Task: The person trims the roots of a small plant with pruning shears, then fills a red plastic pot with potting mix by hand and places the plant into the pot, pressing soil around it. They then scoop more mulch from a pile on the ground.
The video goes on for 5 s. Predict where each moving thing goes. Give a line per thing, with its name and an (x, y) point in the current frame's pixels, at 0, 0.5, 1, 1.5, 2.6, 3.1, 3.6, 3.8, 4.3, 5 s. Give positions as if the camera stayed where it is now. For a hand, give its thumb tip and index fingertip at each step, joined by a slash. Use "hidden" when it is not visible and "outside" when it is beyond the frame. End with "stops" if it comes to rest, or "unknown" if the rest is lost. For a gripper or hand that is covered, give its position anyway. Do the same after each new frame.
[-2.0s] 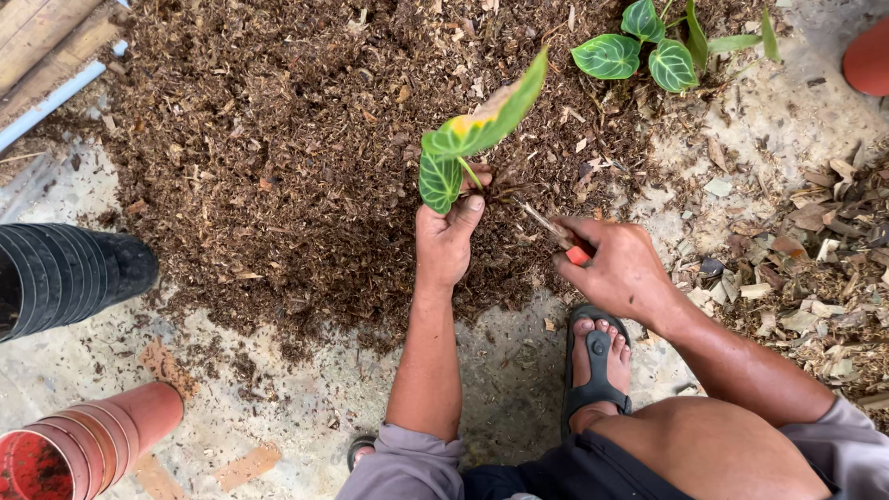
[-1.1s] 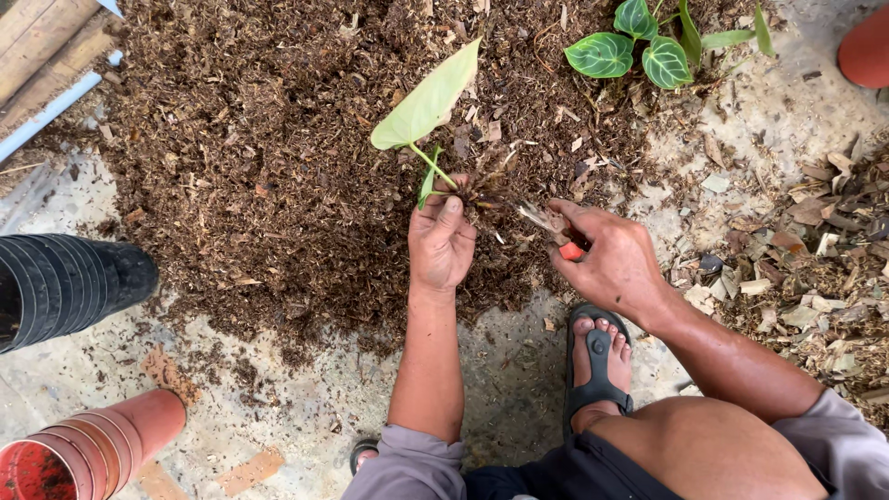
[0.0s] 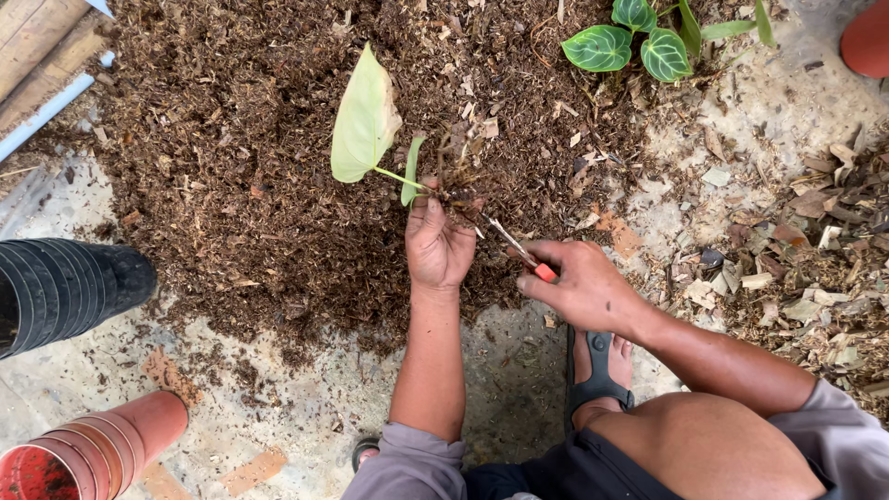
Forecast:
small plant with green veined leaf and roots: (428, 185) (436, 186) (436, 184) (438, 189) (442, 200) (441, 191) (435, 183) (432, 191) (418, 182) (432, 205)
large leaf with yellow-brown edge: (364, 119) (392, 116) (386, 118) (377, 129) (371, 153) (381, 124) (378, 122) (372, 146) (448, 224) (404, 188)
orange-handled pruning shears: (529, 258) (541, 237) (528, 251) (530, 251) (534, 247) (541, 243) (534, 247) (538, 245) (543, 240) (547, 238)
left hand: (436, 201)/(433, 184) (458, 199)/(450, 183) (439, 194)/(442, 182) (446, 211)/(443, 190) (447, 222)/(443, 203) (436, 214)/(435, 195) (441, 202)/(439, 184) (454, 208)/(444, 191) (476, 211)/(465, 188) (467, 208)/(450, 186)
right hand: (527, 284)/(525, 258) (527, 258)/(524, 246) (517, 278)/(507, 256) (517, 275)/(515, 255) (528, 265)/(529, 223) (522, 262)/(530, 225) (525, 270)/(526, 227) (530, 267)/(529, 223) (537, 260)/(532, 209) (534, 257)/(540, 218)

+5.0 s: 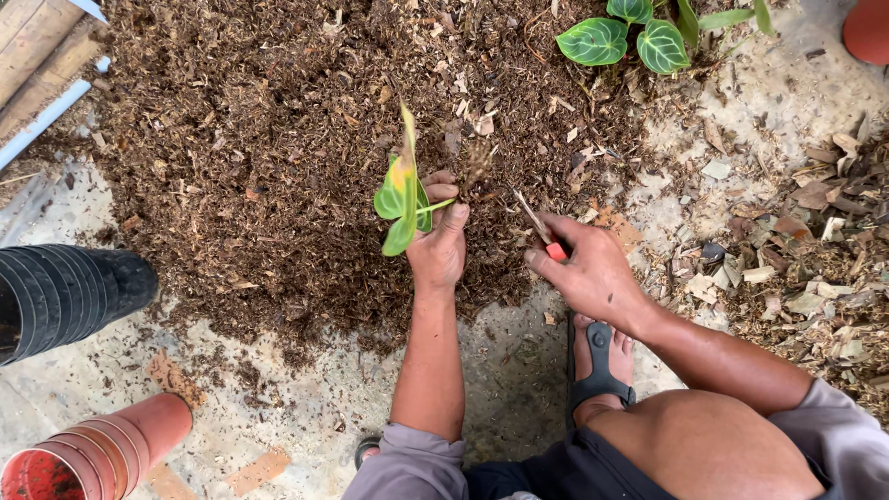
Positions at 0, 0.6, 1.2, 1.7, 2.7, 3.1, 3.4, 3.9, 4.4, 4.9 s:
small plant with green veined leaf and roots: (428, 204) (438, 184) (461, 179) (470, 179) (449, 177) (478, 180) (476, 182) (478, 179) (468, 174) (432, 209)
large leaf with yellow-brown edge: (400, 187) (517, 175) (506, 110) (530, 122) (553, 137) (566, 157) stops
orange-handled pruning shears: (545, 235) (549, 235) (550, 224) (553, 229) (574, 211) (574, 193) (577, 194) (585, 222) (584, 210) (547, 236)
left hand: (463, 206)/(446, 185) (482, 206)/(478, 186) (497, 205)/(486, 182) (495, 204)/(492, 186) (479, 204)/(472, 182) (497, 218)/(496, 192) (508, 215)/(507, 185) (501, 208)/(499, 196) (478, 204)/(483, 196) (457, 222)/(449, 198)
right hand: (531, 255)/(538, 215) (548, 251)/(547, 221) (564, 246)/(559, 189) (569, 255)/(558, 198) (559, 231)/(563, 200) (534, 227)/(543, 192) (534, 224)/(545, 201) (545, 214)/(566, 192) (564, 207)/(568, 178) (559, 258)/(549, 200)

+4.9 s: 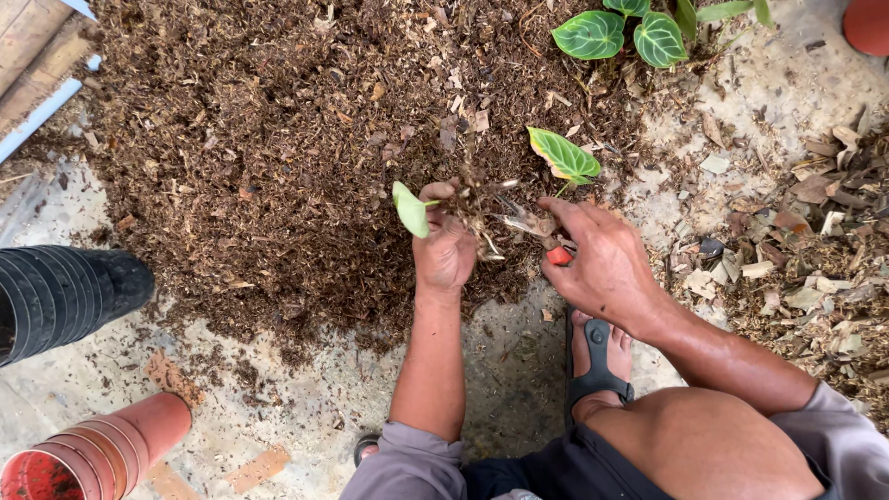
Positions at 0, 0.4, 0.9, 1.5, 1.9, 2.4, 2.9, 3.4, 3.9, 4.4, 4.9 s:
small plant with green veined leaf and roots: (428, 207) (447, 224) (424, 208) (474, 191) (454, 194) (464, 217) (470, 217) (429, 211) (444, 223) (456, 237) (471, 240)
orange-handled pruning shears: (545, 233) (542, 235) (544, 232) (544, 222) (578, 207) (553, 232) (565, 232) (560, 228) (551, 223) (554, 229) (549, 230)
left hand: (453, 219)/(446, 195) (476, 226)/(461, 206) (450, 219)/(445, 200) (476, 225)/(483, 205) (461, 227)/(474, 207) (487, 240)/(495, 216) (498, 233)/(498, 213) (458, 206)/(453, 193) (476, 216)/(468, 201) (483, 213)/(467, 201) (498, 217)/(480, 208)
right hand: (556, 255)/(546, 197) (552, 259)/(543, 203) (541, 250)/(534, 227) (512, 237)/(518, 197) (537, 224)/(548, 188) (519, 247)/(525, 203) (528, 236)/(544, 193) (584, 246)/(578, 185) (551, 243)/(564, 183) (564, 249)/(567, 188) (557, 247)/(557, 202)

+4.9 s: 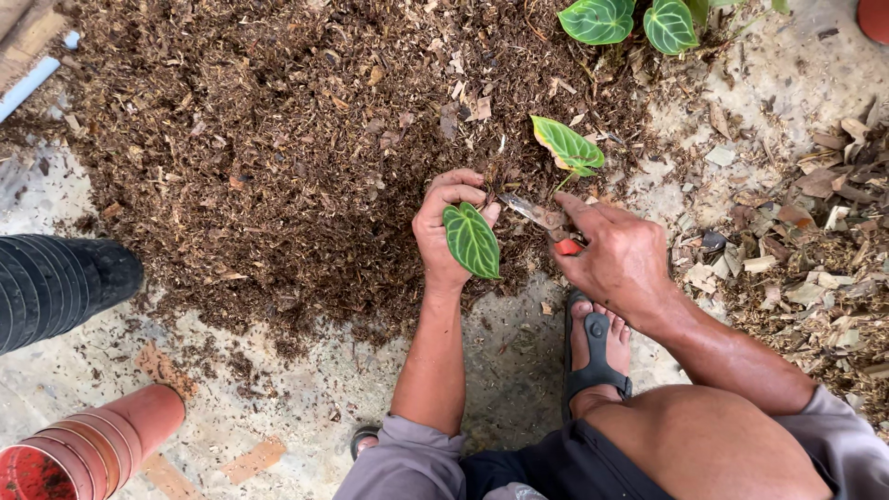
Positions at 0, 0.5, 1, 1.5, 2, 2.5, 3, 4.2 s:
small plant with green veined leaf and roots: (471, 233) (437, 215) (446, 221) (437, 212) (478, 242) (447, 216) (438, 188) (457, 175)
left hand: (499, 209)/(481, 200) (468, 221)/(455, 203) (483, 217)/(471, 202) (469, 205)/(458, 191) (504, 226)/(490, 209) (479, 211)/(467, 199) (454, 205)/(457, 182) (495, 204)/(484, 177)
right hand: (559, 241)/(561, 194) (556, 253)/(549, 198) (547, 265)/(546, 226) (549, 253)/(554, 197) (545, 259)/(547, 214) (552, 257)/(558, 211) (566, 254)/(558, 205) (564, 247)/(560, 196)

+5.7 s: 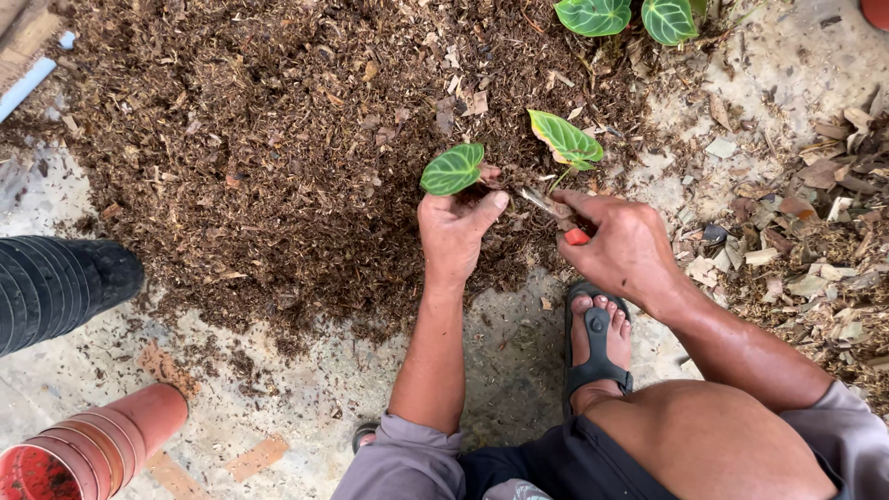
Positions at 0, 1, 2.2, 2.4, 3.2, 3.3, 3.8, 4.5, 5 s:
small plant with green veined leaf and roots: (458, 171) (449, 208) (469, 163) (460, 166) (459, 166) (458, 166) (454, 175) (465, 175) (466, 178)
orange-handled pruning shears: (561, 215) (601, 195) (604, 202) (567, 221) (562, 222) (564, 226) (556, 219) stops
left hand: (502, 199)/(484, 165) (496, 225)/(484, 215) (481, 188)/(481, 176) (479, 185)/(475, 174) (490, 189)/(479, 176) (486, 189)/(475, 176) (483, 187)/(475, 179) (484, 183)/(482, 183) (483, 193)/(480, 183)
right hand: (575, 234)/(557, 190) (566, 222)/(568, 177) (570, 211)/(577, 183) (560, 236)/(559, 191) (552, 246)/(558, 204) (543, 253)/(537, 225) (547, 237)/(554, 195) (538, 244)/(536, 220) (543, 238)/(550, 190)

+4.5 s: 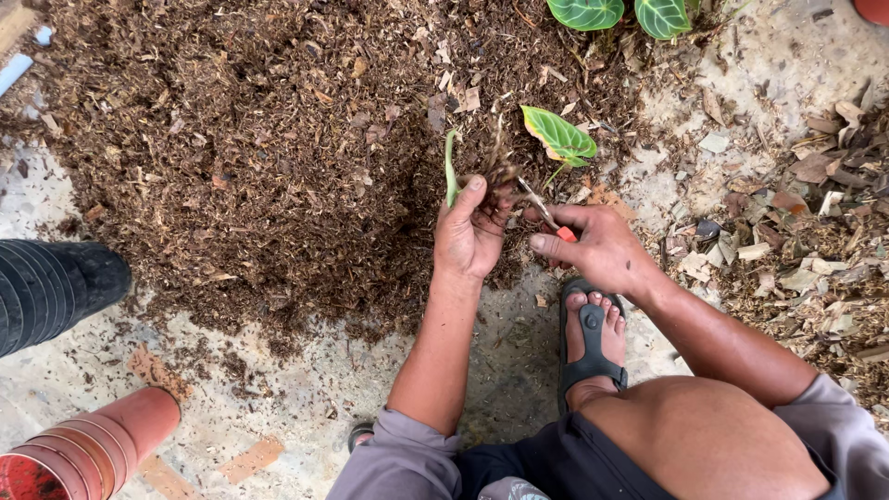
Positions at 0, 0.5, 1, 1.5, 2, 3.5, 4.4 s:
small plant with green veined leaf and roots: (458, 174) (459, 177) (452, 183) (433, 173) (522, 186) (732, 55) (732, 55)
large leaf with yellow-brown edge: (560, 136) (560, 136) (560, 136) (560, 136) (560, 136) (483, 149) (274, 149)
orange-handled pruning shears: (550, 218) (549, 218) (553, 219) (568, 211) (583, 213) stops
left hand: (478, 181)/(476, 181) (476, 191)/(473, 181) (480, 197)/(470, 186) (462, 197)/(453, 180) (508, 194)/(500, 170) (457, 179)/(453, 160) (295, 209)/(272, 192)
right hand: (532, 242)/(530, 218) (538, 236)/(544, 188) (544, 237)/(545, 189) (552, 230)/(571, 190) (558, 220)/(572, 179) (566, 250)/(583, 226) (492, 270)/(462, 249)

